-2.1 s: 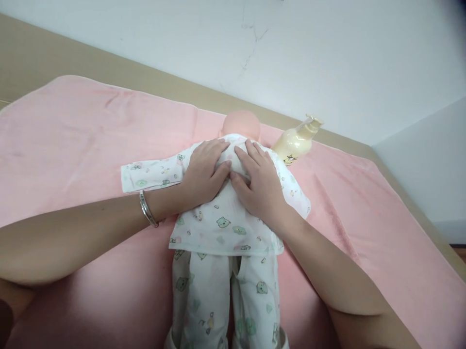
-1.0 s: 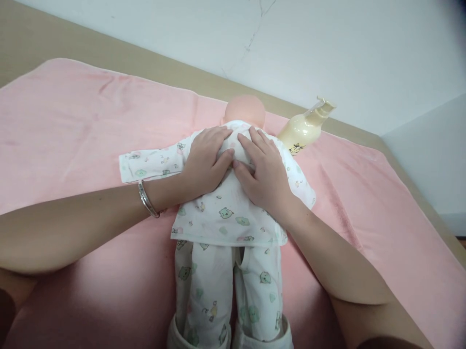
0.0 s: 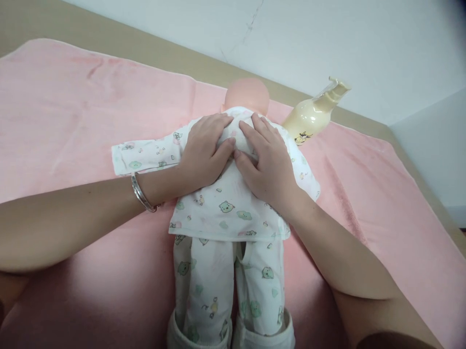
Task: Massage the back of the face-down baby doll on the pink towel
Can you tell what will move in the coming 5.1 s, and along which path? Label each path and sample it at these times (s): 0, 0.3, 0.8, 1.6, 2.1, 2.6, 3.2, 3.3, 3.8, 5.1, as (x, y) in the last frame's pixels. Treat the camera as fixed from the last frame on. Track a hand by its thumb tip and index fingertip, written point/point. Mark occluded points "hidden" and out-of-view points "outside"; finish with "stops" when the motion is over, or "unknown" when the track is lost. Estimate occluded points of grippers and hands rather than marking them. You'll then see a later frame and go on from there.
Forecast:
left hand: (230, 138)/(238, 123) (233, 139)/(240, 124) (233, 138)/(240, 123) (230, 138)/(239, 125) (230, 148)/(235, 127) (229, 136)/(230, 119) stops
right hand: (237, 153)/(233, 125) (237, 151)/(233, 125) (238, 150)/(234, 125) (240, 147)/(242, 120) (240, 153)/(244, 126) (237, 163)/(238, 136) (238, 149)/(243, 124) stops

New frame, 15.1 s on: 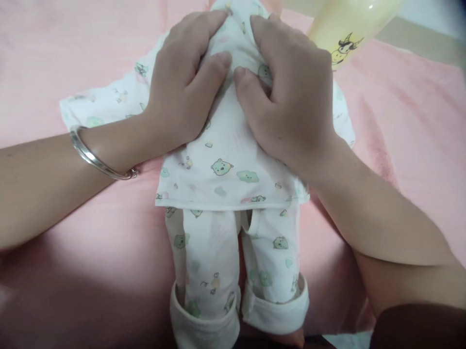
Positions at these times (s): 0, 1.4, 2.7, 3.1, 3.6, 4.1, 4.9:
left hand: (218, 61)/(231, 27) (221, 73)/(232, 31) (222, 70)/(233, 32) (223, 70)/(232, 33) stops
right hand: (240, 74)/(232, 64) (234, 85)/(239, 29) (231, 80)/(239, 28) (232, 80)/(240, 31) (231, 82)/(239, 31) (233, 81)/(239, 28) (234, 82)/(234, 26)

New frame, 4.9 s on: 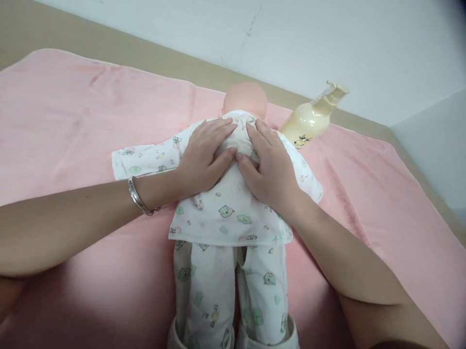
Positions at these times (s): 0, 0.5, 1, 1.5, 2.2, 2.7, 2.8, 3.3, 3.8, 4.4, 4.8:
left hand: (234, 149)/(243, 129) (235, 149)/(242, 129) (235, 148)/(245, 129) (233, 149)/(236, 122) (232, 151)/(235, 124) (232, 150)/(237, 127) (232, 150)/(238, 127) stops

